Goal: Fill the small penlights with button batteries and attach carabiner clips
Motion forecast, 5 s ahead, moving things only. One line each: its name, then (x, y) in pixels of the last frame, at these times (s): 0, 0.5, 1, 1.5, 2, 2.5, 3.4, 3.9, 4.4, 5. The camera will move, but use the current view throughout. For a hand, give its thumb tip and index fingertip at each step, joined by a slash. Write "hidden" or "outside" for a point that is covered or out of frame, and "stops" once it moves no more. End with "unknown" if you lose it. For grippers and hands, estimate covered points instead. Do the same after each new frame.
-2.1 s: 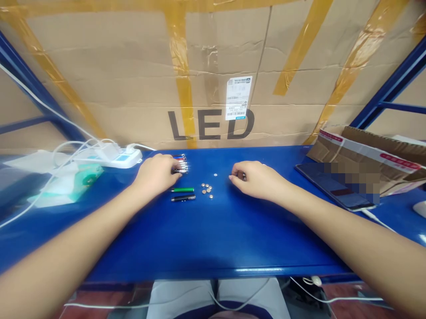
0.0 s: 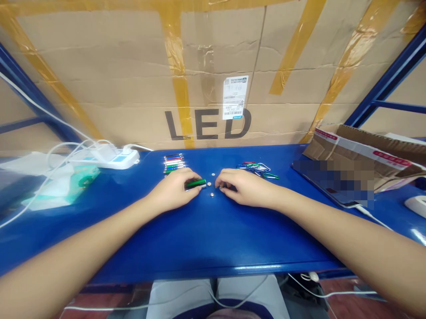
green penlight: (194, 184) (195, 183) (201, 183) (205, 186) (202, 184) (205, 186) (204, 183) (195, 175) (197, 174) (200, 175)
silver button battery: hidden (220, 185) (213, 180) (213, 185) (211, 183) hidden hidden hidden hidden hidden
left hand: (202, 187)/(205, 182) (203, 185)/(205, 183) (210, 187)/(214, 182) (213, 191)/(217, 186) (210, 189)/(213, 183) (207, 185)/(214, 183) (204, 187)/(212, 191) (196, 174)/(202, 173) (202, 177)/(205, 173) (208, 179)/(206, 173)
right hand: (224, 189)/(216, 190) (222, 186)/(214, 187) (215, 182)/(212, 177) (215, 181)/(212, 175) (219, 189)/(216, 182) (214, 191)/(216, 180) (214, 185)/(207, 191) (213, 192)/(204, 192) (216, 201)/(203, 204) (215, 196)/(213, 197)

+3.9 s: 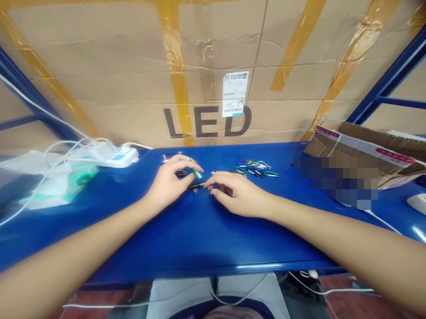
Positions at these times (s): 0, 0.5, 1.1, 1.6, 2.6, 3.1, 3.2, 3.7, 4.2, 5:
green penlight: (194, 173) (196, 172) (199, 174) (202, 177) (205, 183) (205, 183) (206, 183) (205, 184) (204, 184) (201, 179)
silver button battery: hidden hidden (212, 193) (214, 177) (216, 176) (216, 169) (216, 170) (212, 180) (211, 182) hidden
left hand: (195, 173)/(201, 171) (202, 175)/(204, 171) (208, 177)/(205, 171) (210, 181)/(209, 175) (216, 190)/(214, 180) (215, 191)/(213, 182) (215, 191)/(212, 182) (215, 189)/(213, 183) (214, 187)/(213, 182) (209, 182)/(207, 176)
right hand: (212, 191)/(203, 190) (216, 200)/(202, 203) (215, 194)/(212, 195) (213, 178)/(212, 178) (214, 179)/(211, 177) (217, 170)/(212, 166) (219, 169)/(212, 166) (215, 182)/(210, 181) (215, 184)/(208, 183) (219, 192)/(218, 189)

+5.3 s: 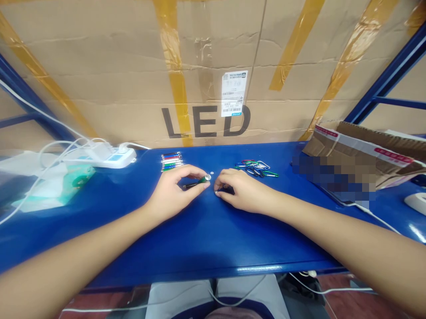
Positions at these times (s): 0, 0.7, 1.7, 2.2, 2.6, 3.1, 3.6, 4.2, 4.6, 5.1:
silver button battery: (212, 173) hidden hidden hidden (211, 173) (215, 175) (221, 175) (225, 177) (215, 174) (211, 186)
silver button battery: (216, 191) (215, 177) (213, 180) (211, 181) hidden hidden hidden hidden hidden hidden
left hand: (209, 184)/(207, 179) (210, 185)/(209, 180) (212, 188)/(210, 184) (212, 188)/(210, 184) (209, 184)/(206, 179) (209, 184)/(206, 179) (209, 184)/(206, 179) (209, 185)/(207, 179) (209, 188)/(209, 184) (210, 191)/(211, 188)
right hand: (219, 192)/(216, 193) (218, 177)/(214, 178) (213, 182)/(210, 180) (211, 187)/(207, 174) (220, 180)/(213, 174) (227, 177)/(217, 176) (227, 177)/(221, 176) (227, 178)/(225, 179) (216, 175)/(218, 176) (212, 190)/(213, 181)

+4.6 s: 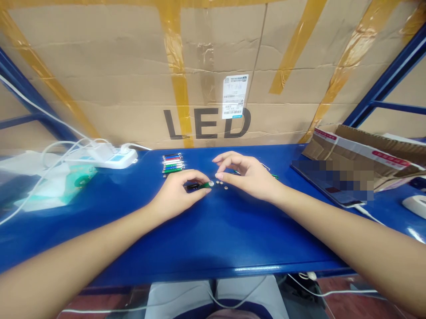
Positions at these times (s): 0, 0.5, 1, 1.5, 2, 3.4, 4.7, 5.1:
silver button battery: (217, 175) (213, 186) hidden hidden hidden hidden hidden hidden
silver button battery: (222, 183) (222, 183) (222, 183) (222, 184) (219, 185) (212, 181) hidden hidden
right hand: (217, 176)/(220, 176) (214, 190)/(214, 182) (222, 181)/(221, 182) (224, 183)/(224, 184) (221, 185)/(220, 185) (214, 184)/(213, 182) (243, 183)/(239, 180) (232, 182)/(225, 184)

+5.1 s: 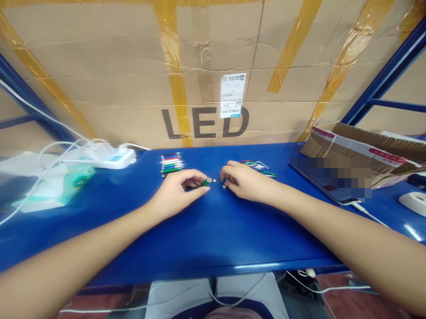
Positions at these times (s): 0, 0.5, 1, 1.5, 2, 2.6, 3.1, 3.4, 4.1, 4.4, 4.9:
green penlight: (203, 183) (203, 183) (203, 183) (204, 184) (205, 184) (207, 184) (206, 189) (205, 202) (201, 198) (198, 184) (199, 189)
silver end cap with ring: (226, 181) (224, 175) (218, 176) (218, 179) (217, 182) (210, 178) (211, 176) (214, 186) (220, 188) (219, 187) (217, 194)
left hand: (210, 188)/(208, 183) (210, 188)/(208, 182) (211, 189)/(209, 184) (211, 190)/(209, 184) (212, 190)/(210, 185) (214, 191)/(211, 185) (213, 187)/(214, 185) (213, 193)/(219, 196) (209, 195)/(215, 202) (212, 188)/(209, 193) (218, 192)/(214, 195)
right hand: (229, 181)/(223, 183) (228, 173)/(220, 171) (219, 180)/(215, 176) (230, 197)/(222, 196) (222, 185)/(219, 184) (211, 178)/(207, 177) (213, 176)/(208, 174) (217, 187)/(213, 185) (223, 192)/(233, 203) (222, 193)/(239, 198) (220, 199)/(232, 205)

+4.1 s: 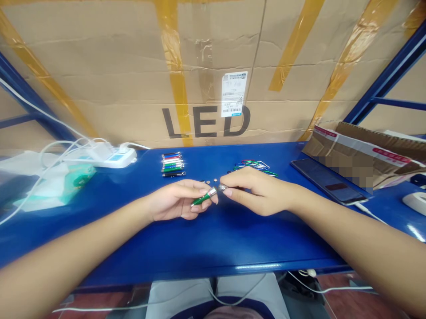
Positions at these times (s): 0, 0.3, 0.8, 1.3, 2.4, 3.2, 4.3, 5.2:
green penlight: (203, 198) (200, 184) (201, 188) (205, 185) (209, 188) (211, 186) (191, 169) (179, 169)
silver end cap with ring: (222, 188) (221, 186) (219, 194) (215, 184) (216, 185) (220, 179) (200, 166) hidden
left hand: (210, 194)/(217, 202) (214, 188)/(211, 193) (220, 191)/(216, 195) (217, 188)/(212, 194) (215, 191)/(220, 197) (215, 185)/(218, 185) (196, 171)/(195, 168) (199, 179)/(200, 175)
right hand: (225, 192)/(235, 203) (224, 193)/(241, 198) (222, 198)/(234, 205) (218, 186)/(227, 196) (217, 185)/(230, 197) (217, 176)/(232, 188) (215, 172)/(225, 186) (225, 187)/(222, 183)

